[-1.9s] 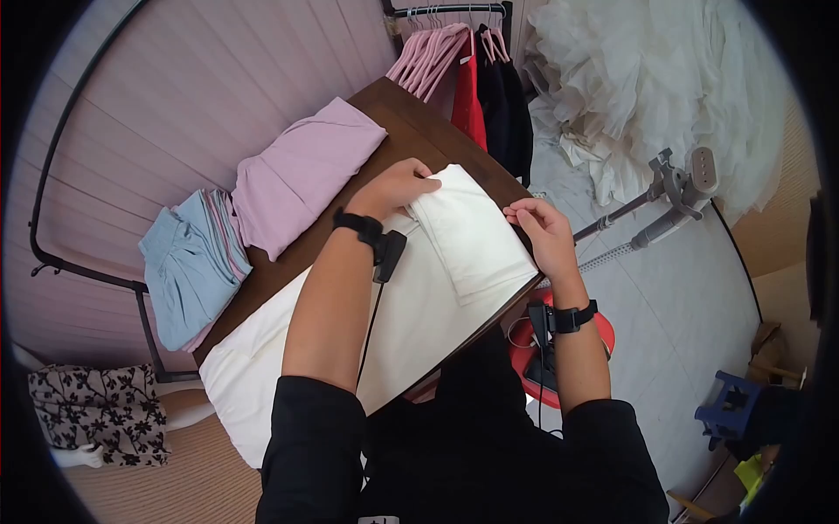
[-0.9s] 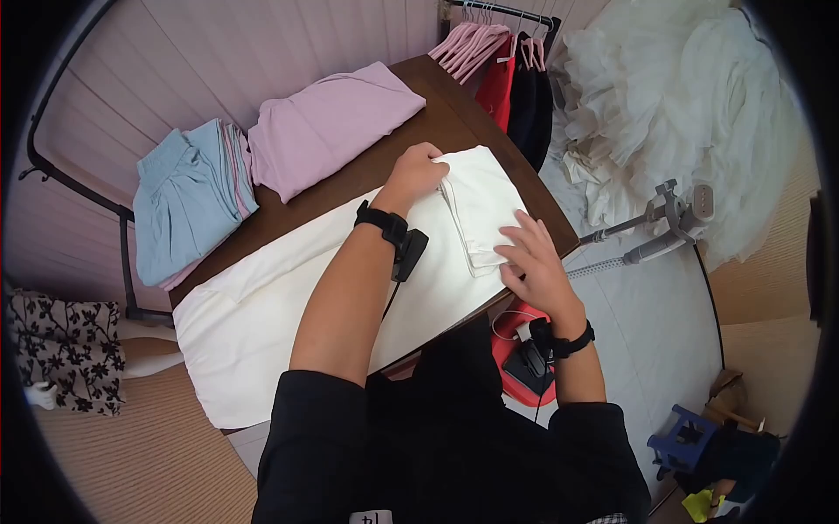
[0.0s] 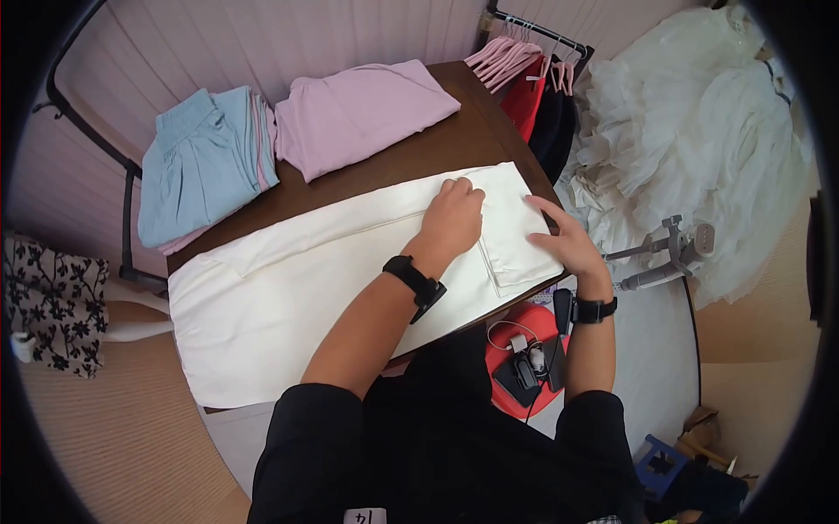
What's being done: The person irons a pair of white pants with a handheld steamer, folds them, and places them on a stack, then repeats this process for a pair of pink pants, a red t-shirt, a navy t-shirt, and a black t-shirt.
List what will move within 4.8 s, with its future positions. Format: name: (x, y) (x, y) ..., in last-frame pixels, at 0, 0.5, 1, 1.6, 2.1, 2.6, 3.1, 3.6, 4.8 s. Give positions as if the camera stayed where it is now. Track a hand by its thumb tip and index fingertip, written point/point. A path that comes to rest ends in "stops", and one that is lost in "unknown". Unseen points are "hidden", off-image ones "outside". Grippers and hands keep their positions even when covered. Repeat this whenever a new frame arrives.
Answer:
white pants: (354, 272) (311, 290) (309, 288) (303, 300) (259, 306) (264, 308) (267, 308) (289, 294) (317, 304)
left hand: (472, 211)/(478, 204) (405, 163)/(438, 174) (391, 212)/(393, 195) (382, 212)/(380, 204) (346, 193)/(355, 200) (299, 240)/(307, 225) (302, 233)/(299, 229) (348, 202)/(338, 206) (340, 179)/(356, 204)
right hand: (532, 240)/(526, 203) (455, 286)/(429, 234) (455, 312)/(452, 276) (460, 291)/(455, 255) (367, 353)/(344, 308) (396, 350)/(369, 313) (382, 327)/(380, 298) (443, 295)/(429, 273) (409, 345)/(383, 325)

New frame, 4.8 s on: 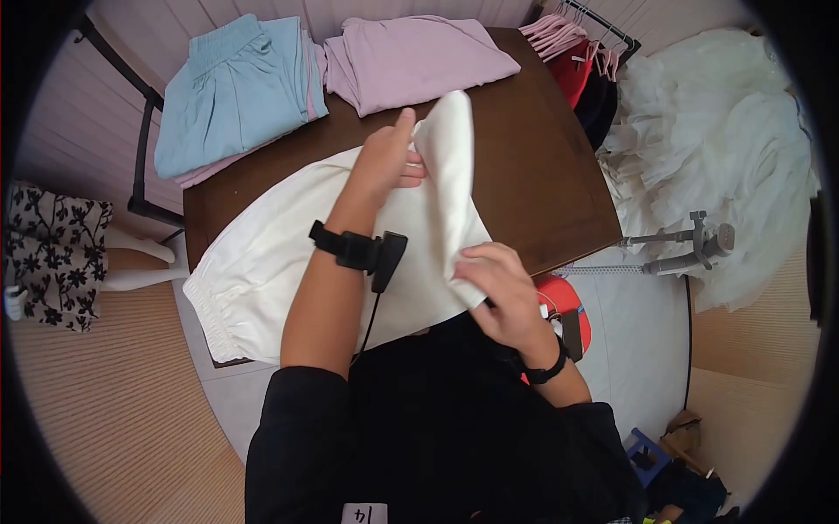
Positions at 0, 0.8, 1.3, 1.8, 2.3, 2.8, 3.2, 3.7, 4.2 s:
white pants: (374, 242) (358, 247) (355, 252) (340, 249) (320, 261) (338, 259) (365, 243) stops
left hand: (412, 112)/(418, 144) (360, 160)/(360, 152) (382, 182)/(366, 171) (455, 169)/(409, 154) (323, 213)/(317, 181) (330, 228)/(310, 202) (353, 209)/(328, 177) (352, 209)/(331, 183) (345, 224)/(321, 196)
right hand: (473, 293)/(457, 267) (477, 279)/(475, 244) (466, 261)/(459, 222) (491, 259)/(472, 209) (373, 351)/(332, 303) (396, 281)/(393, 237) (446, 310)/(431, 288) (457, 324)/(463, 320) (474, 273)/(476, 246)

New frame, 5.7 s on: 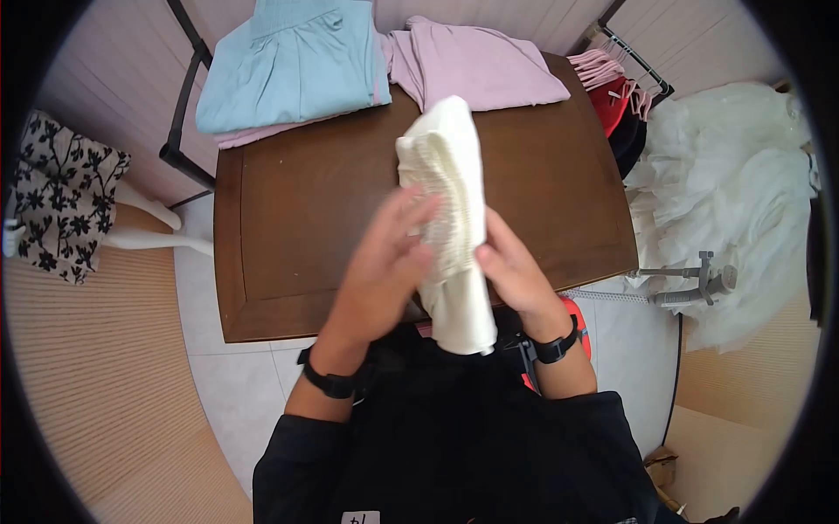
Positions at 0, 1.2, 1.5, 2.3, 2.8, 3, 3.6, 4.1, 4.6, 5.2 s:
white pants: (448, 223) (518, 182) (465, 172) (459, 143) (435, 135) (381, 65) (313, 50) stops
pink pants: (475, 68) (475, 68) (475, 68) (475, 68) (475, 68) (475, 68) (475, 68) (481, 67) (488, 133) (481, 173)
left hand: (429, 247)/(417, 186) (468, 204)/(457, 174) (411, 210)/(419, 190) (356, 124)/(379, 112) (340, 144)/(354, 112) (229, 129)/(249, 88) (262, 119)/(282, 97) (368, 131)/(380, 124) (401, 142)/(406, 136) (419, 176)/(419, 139)
right hand: (473, 246)/(458, 202) (567, 169)/(547, 140) (531, 144)/(501, 122) (525, 157)/(511, 128) (505, 155)/(489, 125) (442, 90)/(432, 67) (368, 62)/(369, 64) (428, 107)/(454, 98) (460, 206)/(473, 208) (535, 144)/(547, 130)

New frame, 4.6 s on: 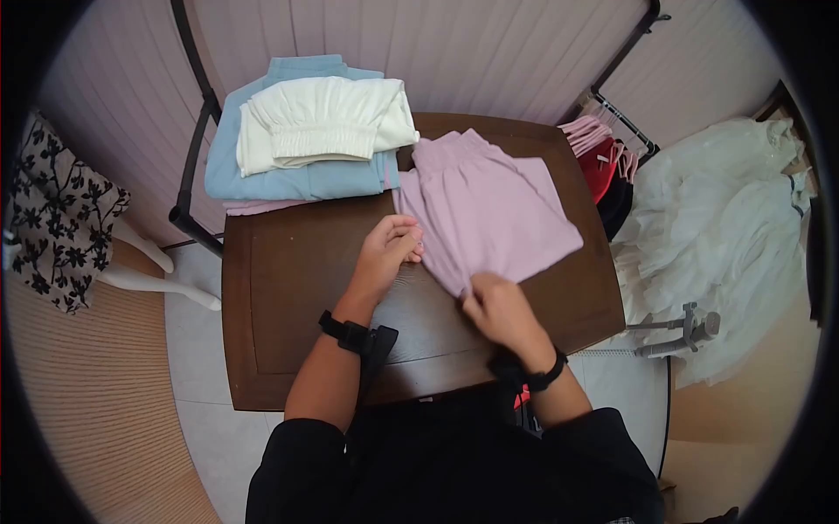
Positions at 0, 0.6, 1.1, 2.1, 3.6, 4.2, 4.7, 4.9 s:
pink pants: (488, 212) (479, 251) (482, 258) (482, 271) (413, 310) (425, 309) (449, 311) (424, 301)
left hand: (413, 232)/(416, 224) (428, 264)/(429, 228) (438, 253)/(434, 231) (433, 292)/(438, 271) (219, 393)/(202, 368) (229, 401)/(206, 372) (184, 371)/(166, 349) (189, 353)/(172, 336)
right hand: (467, 294)/(478, 295) (535, 230)/(544, 213) (496, 267)/(505, 273) (434, 357)/(426, 340) (601, 269)/(598, 265) (530, 313)/(538, 291) (645, 267)/(637, 268) (647, 278)/(653, 273)

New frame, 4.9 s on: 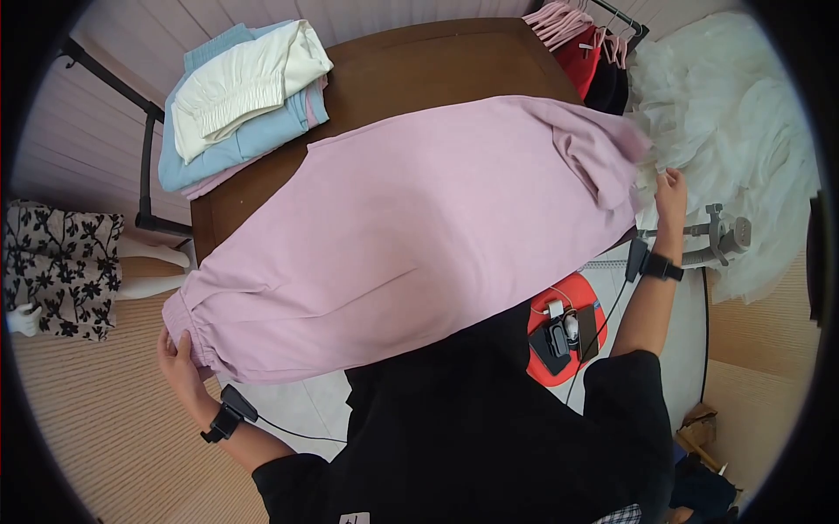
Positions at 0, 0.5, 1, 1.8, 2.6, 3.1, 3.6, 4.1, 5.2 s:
handheld steamer wand: (726, 242) (726, 242) (726, 242) (726, 242) (726, 242) (726, 242) (716, 249) (727, 252) (440, 242)
left hand: (182, 333)/(169, 323) (189, 331)/(177, 321) (190, 328)/(178, 319) (291, 252)/(296, 212) (327, 178)/(326, 158) (254, 306)/(243, 279) (239, 294)/(227, 261) (222, 338)/(204, 324) (492, 280)/(502, 276)
right hand: (658, 174)/(665, 168) (634, 166)/(631, 148) (614, 148)/(610, 127) (615, 146)/(604, 135) (576, 106)/(577, 87) (672, 217)/(674, 210) (693, 257)/(706, 264) (707, 247)/(710, 244) (500, 290)/(493, 244)

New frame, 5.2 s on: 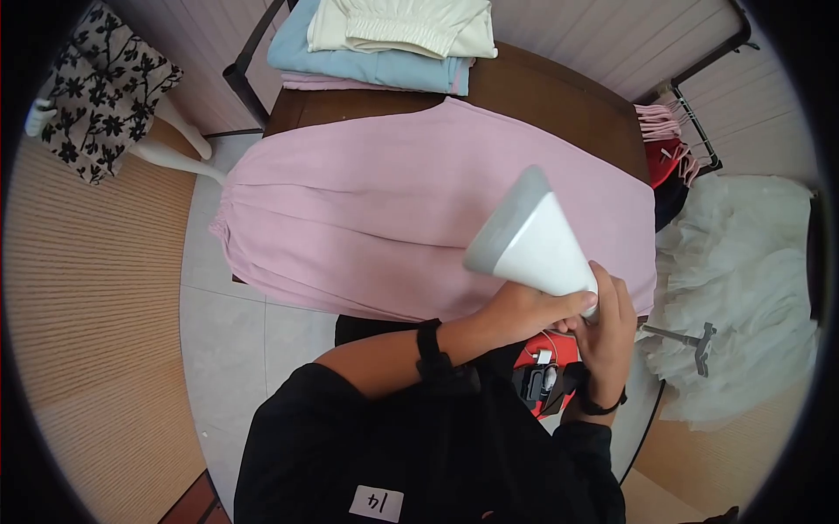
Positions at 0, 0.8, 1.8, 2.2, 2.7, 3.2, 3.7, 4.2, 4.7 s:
pink pants: (433, 210) (433, 210) (430, 213) (439, 210) (440, 219) (442, 221) (440, 226) stops
handheld steamer wand: (544, 249) (468, 246) (513, 257) (369, 258) (532, 192) (479, 168) (640, 215) (604, 279) (580, 299)
left hand: (588, 295)/(587, 297) (456, 299)/(455, 299) (202, 223)/(216, 214) (244, 204)/(258, 204) stops
right hand: (571, 309)/(592, 269) (612, 352)/(611, 305) (635, 320)/(631, 289) (487, 323)/(488, 284) (631, 256)/(627, 232) (580, 225)/(578, 201) (682, 281)/(680, 270) (675, 338)/(679, 315) (663, 352)/(668, 334)

